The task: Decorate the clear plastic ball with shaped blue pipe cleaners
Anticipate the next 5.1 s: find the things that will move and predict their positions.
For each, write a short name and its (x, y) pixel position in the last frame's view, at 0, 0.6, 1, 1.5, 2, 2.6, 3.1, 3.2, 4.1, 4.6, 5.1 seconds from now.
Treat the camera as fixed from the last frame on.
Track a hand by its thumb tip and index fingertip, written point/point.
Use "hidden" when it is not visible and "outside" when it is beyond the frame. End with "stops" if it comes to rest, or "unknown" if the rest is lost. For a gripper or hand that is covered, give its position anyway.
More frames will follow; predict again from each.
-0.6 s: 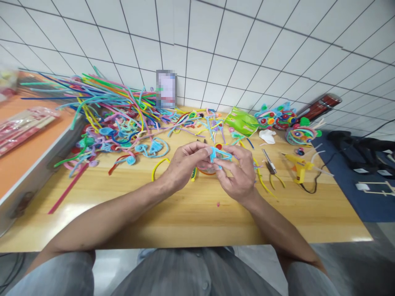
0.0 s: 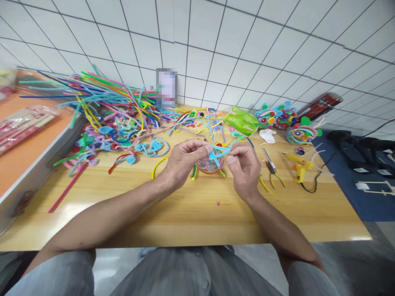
left hand: (217, 149)/(210, 149) (215, 148)/(211, 150) (213, 160)/(218, 158) (222, 161)/(216, 161) (226, 166)/(216, 162) (224, 160)/(217, 157) (225, 157)/(219, 157) (226, 159)/(220, 158) (221, 154)/(214, 154) (223, 155)/(216, 154) (225, 160)/(216, 160)
right hand: (226, 158)/(228, 157) (215, 160)/(218, 165) (217, 156)/(221, 163) (226, 156)/(224, 148) (220, 159)/(213, 153) (223, 159)/(218, 159) (219, 158)/(226, 145) (219, 158)/(224, 146) (217, 158)/(221, 160) (219, 155)/(222, 158) (219, 155)/(221, 161)

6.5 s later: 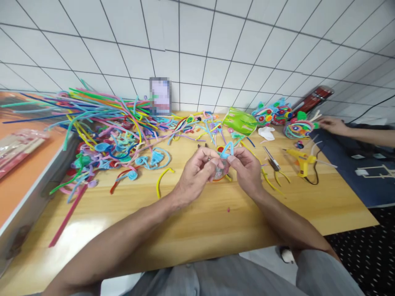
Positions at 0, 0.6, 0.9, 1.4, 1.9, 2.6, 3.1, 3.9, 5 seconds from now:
short bent blue pipe cleaner: (228, 151) (234, 163) (238, 180) (225, 232) (226, 206) (214, 194) (212, 190) stops
yellow hot glue gun: (303, 159) (303, 159) (303, 159) (303, 159) (303, 159) (303, 157) (309, 158) hidden (249, 186)
left hand: (221, 158)/(217, 161) (233, 173)/(226, 173) (236, 192)/(227, 191) (229, 247)/(221, 240) (227, 214)/(222, 214) (216, 199)/(214, 203) (214, 195)/(212, 198) (213, 190)/(210, 192) (213, 192)/(213, 196)
right hand: (227, 156)/(229, 160) (233, 170)/(236, 170) (236, 192)/(237, 188) (226, 239)/(225, 234) (243, 210)/(242, 208) (295, 168)/(307, 166) (301, 168)/(309, 165) unknown

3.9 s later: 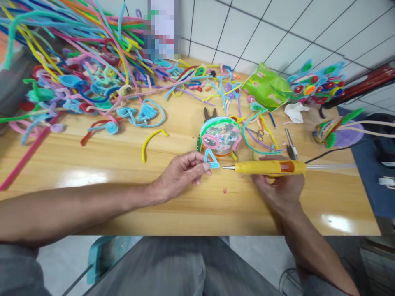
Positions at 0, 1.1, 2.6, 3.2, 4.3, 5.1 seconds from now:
short bent blue pipe cleaner: (211, 160) (213, 163) (212, 163) (212, 163) (214, 166) (214, 169)
yellow hot glue gun: hidden (258, 170) (258, 171) (258, 170) hidden (360, 178)
left hand: (213, 166)/(208, 169) (212, 169)/(210, 173) (212, 169)/(210, 174) (212, 170)/(210, 174) (212, 173)/(211, 175) (212, 176)/(209, 179)

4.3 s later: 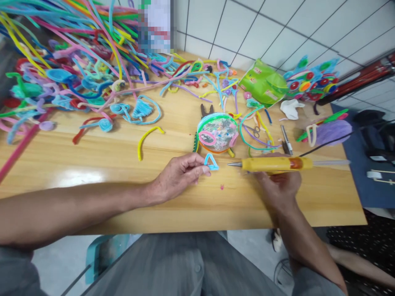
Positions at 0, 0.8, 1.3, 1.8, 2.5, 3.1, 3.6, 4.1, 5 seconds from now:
short bent blue pipe cleaner: (211, 163) (211, 166) (211, 166) (212, 165) (156, 84) (145, 78) (147, 81) (135, 51) outside
left hand: (209, 170)/(208, 172) (209, 172)/(206, 176) (211, 174)/(207, 176) (211, 173)/(209, 174) (162, 85)/(163, 100) (146, 81)/(150, 91) (148, 83)/(153, 94) unknown

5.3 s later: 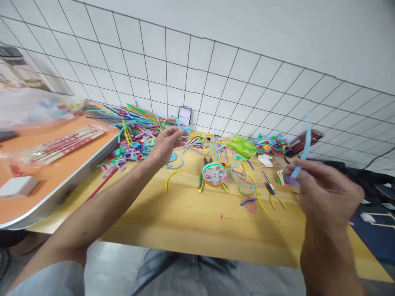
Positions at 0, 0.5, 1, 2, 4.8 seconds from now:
short bent blue pipe cleaner: (184, 127) (221, 158) (220, 157) (221, 159) (224, 161)
long blue pipe cleaner: (307, 144) (306, 131) (284, 148) (284, 146) (275, 151)
left hand: (187, 129)/(181, 133) (225, 163)/(217, 166) (224, 161)/(219, 165) (224, 162)/(220, 167) unknown
right hand: (291, 167)/(297, 161) (241, 165)/(239, 165) (234, 162)/(230, 162) (232, 164)/(229, 162) (229, 162)/(231, 159)

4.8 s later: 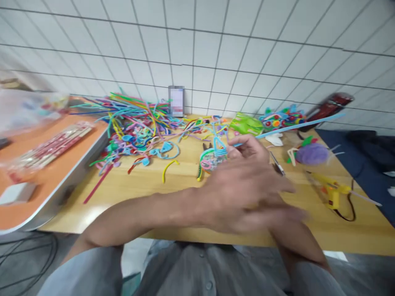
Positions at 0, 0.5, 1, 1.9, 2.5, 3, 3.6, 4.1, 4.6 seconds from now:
short bent blue pipe cleaner: (220, 147) (217, 150) (212, 150) (210, 151) stops
long blue pipe cleaner: (286, 129) (294, 132) (290, 130) (287, 131) (287, 131) (270, 127) (266, 131) (252, 131) (267, 127)
right hand: (226, 148)/(228, 145) (224, 150)/(224, 149) (219, 153)/(220, 152) (219, 153)/(218, 153) (220, 153)/(219, 147) (218, 152)/(219, 158) (216, 149)/(218, 151) (214, 148)/(215, 154) (215, 150)/(215, 153)

